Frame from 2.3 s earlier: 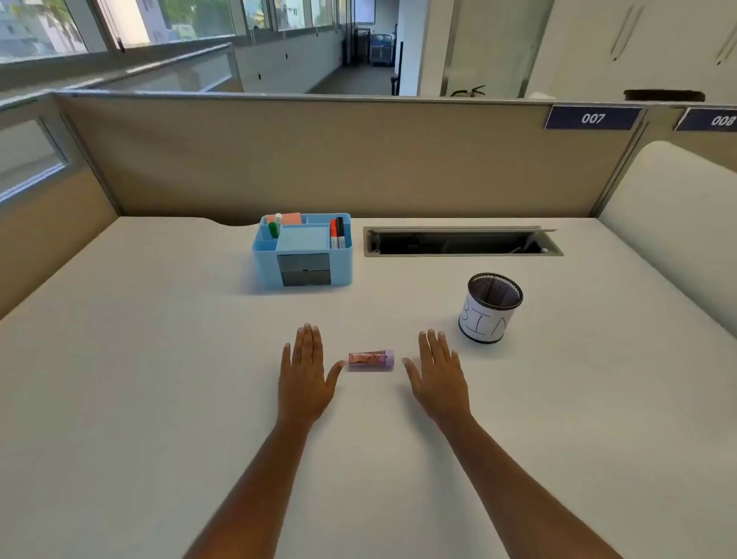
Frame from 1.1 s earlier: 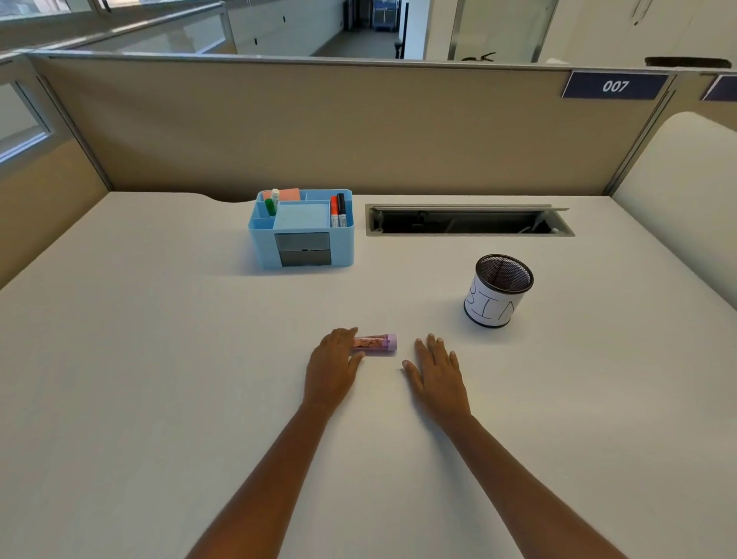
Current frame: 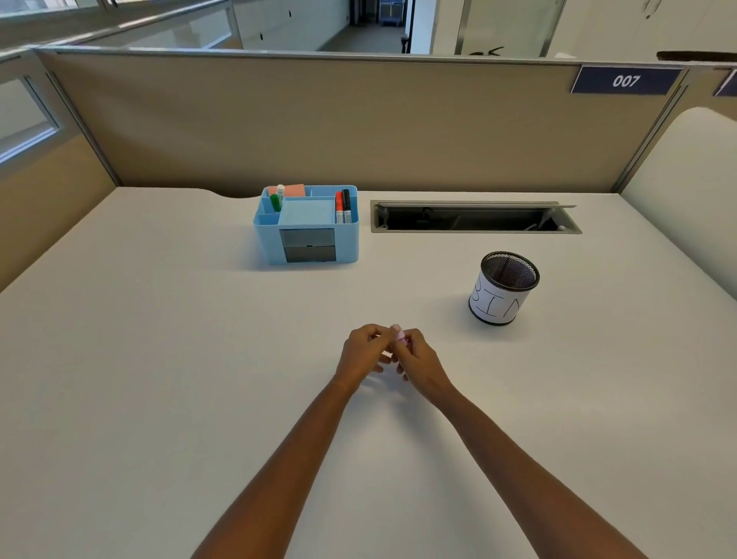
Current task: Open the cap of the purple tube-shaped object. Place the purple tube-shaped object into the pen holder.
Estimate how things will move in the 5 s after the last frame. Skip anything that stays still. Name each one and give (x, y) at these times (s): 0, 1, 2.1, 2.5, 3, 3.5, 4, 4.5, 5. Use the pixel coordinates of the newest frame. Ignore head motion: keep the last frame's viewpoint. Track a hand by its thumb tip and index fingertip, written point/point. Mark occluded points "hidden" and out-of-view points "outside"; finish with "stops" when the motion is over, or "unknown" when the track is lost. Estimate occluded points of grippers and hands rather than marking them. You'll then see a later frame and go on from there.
translucent purple tube: (393, 345) (405, 348) (406, 349) (406, 349) (407, 342) (410, 342) (426, 339) (468, 306) (534, 271)
small purple cap: (402, 337) (404, 343) (402, 341) (402, 343) (404, 334) (381, 333) (373, 350) (367, 346) (360, 343)
left hand: (395, 324)/(395, 334) (400, 331)/(397, 344) (399, 330)/(401, 330) (400, 333)/(399, 328) (401, 326)/(399, 319) (373, 320)/(368, 313) (367, 342)/(367, 340) (386, 321)/(374, 314) (461, 306)/(432, 280)
right hand: (393, 330)/(392, 342) (391, 343)/(397, 348) (393, 338)/(392, 339) (394, 342)/(394, 329) (400, 347)/(395, 334) (400, 347)/(397, 328) (418, 349)/(421, 330) (462, 320)/(467, 305) (527, 281)/(534, 264)

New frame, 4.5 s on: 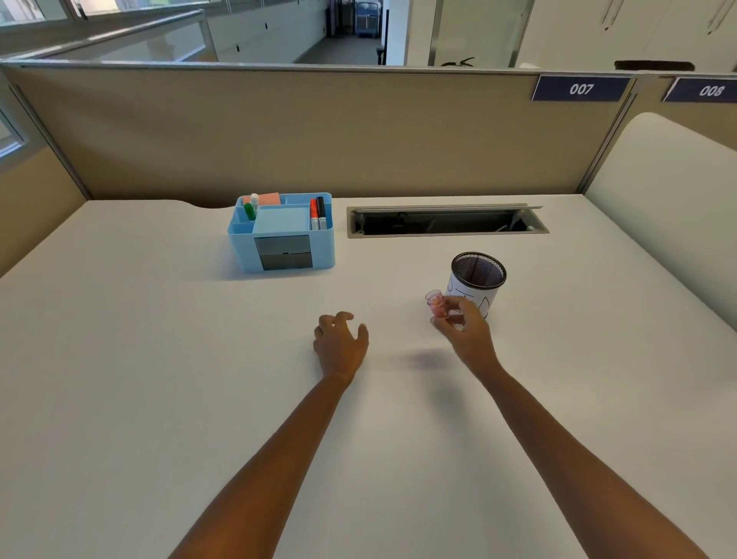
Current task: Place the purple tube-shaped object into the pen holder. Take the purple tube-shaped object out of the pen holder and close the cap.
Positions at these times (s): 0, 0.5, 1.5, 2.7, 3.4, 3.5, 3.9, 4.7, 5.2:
translucent purple tube: (439, 305) (499, 270) (504, 269) (432, 266) (334, 279) (334, 285) (342, 312) (354, 327) (368, 323)
small purple cap: (343, 349) (337, 346) (337, 346) (337, 346) (337, 346) (336, 353) (378, 313) (372, 316) (372, 303)
left hand: (362, 324)/(350, 318) (433, 306)/(406, 282) (492, 303)/(450, 263) (431, 268)/(426, 264) (342, 280)/(329, 273) (340, 287)/(327, 277) (342, 312)/(333, 303) (365, 310)/(357, 311) (368, 319)/(369, 311)
right hand: (434, 319)/(439, 305) (494, 279)/(500, 262) (503, 269)/(504, 256) (445, 274)/(444, 269) (332, 352)/(329, 332) (336, 356)/(330, 346) (373, 313)/(380, 307) (371, 316)/(368, 302) (358, 343)/(368, 292)

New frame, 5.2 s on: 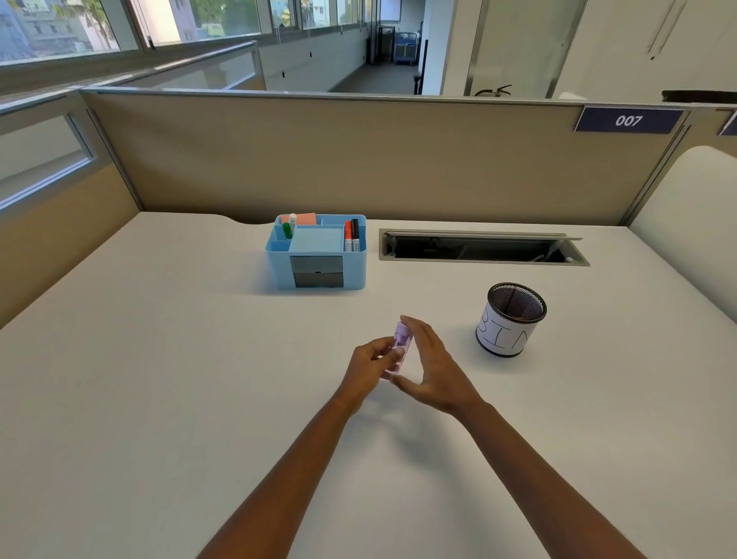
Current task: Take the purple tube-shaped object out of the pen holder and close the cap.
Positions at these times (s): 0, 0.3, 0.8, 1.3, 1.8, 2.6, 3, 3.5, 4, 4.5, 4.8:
small purple cap: (403, 330) (406, 329) (405, 331) (408, 345) (410, 339) (408, 328) (401, 320) (406, 318) (399, 323) (384, 321) (384, 331)
left hand: (398, 345)/(398, 337) (402, 345)/(408, 341) (401, 347)/(409, 347) (403, 357)/(405, 343) (403, 352)/(402, 338) (404, 341)/(404, 330) (399, 338)/(405, 336) (401, 336)/(407, 332) (394, 325)/(401, 321) (383, 322)/(399, 322) (377, 323)/(386, 324)
right hand: (386, 370)/(400, 318) (389, 377)/(402, 322) (389, 380)/(395, 330) (405, 340)/(406, 340) (411, 324)/(414, 347) (406, 332)/(411, 318) (386, 374)/(399, 310) (389, 367)/(402, 311) (389, 373)/(392, 316) (393, 348)/(399, 330) (401, 352)/(407, 331)

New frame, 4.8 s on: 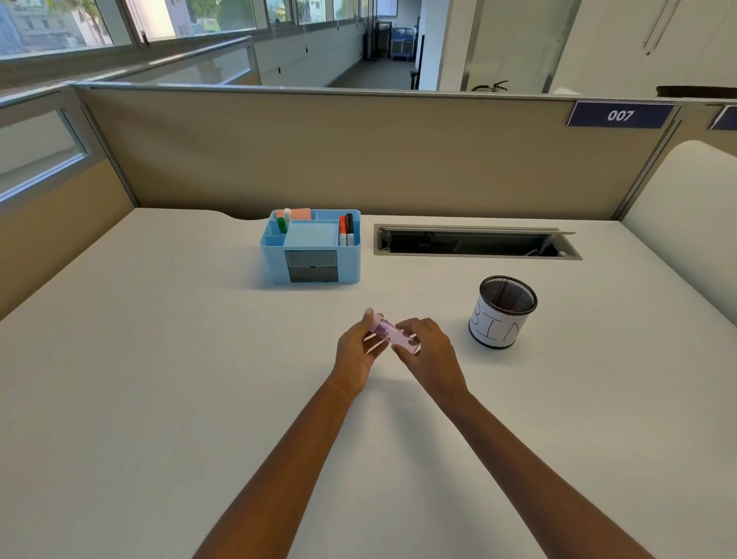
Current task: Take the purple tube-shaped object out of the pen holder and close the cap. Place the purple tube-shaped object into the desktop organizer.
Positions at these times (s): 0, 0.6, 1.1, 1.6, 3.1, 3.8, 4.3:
translucent purple tube: (400, 339) (399, 336) (397, 351) (394, 364) (313, 237) stops
small purple cap: (378, 324) (379, 326) (384, 334) (388, 343) (301, 237) stops
left hand: (370, 316)/(379, 317) (373, 323)/(376, 317) (378, 326)/(389, 323) (379, 334)/(390, 331) (325, 323)/(318, 342) stops
right hand: (394, 343)/(400, 324) (394, 339)/(397, 320) (378, 380)/(374, 315) (388, 397)/(379, 337) (318, 245)/(313, 229) (322, 250)/(312, 231) (320, 250)/(309, 227)

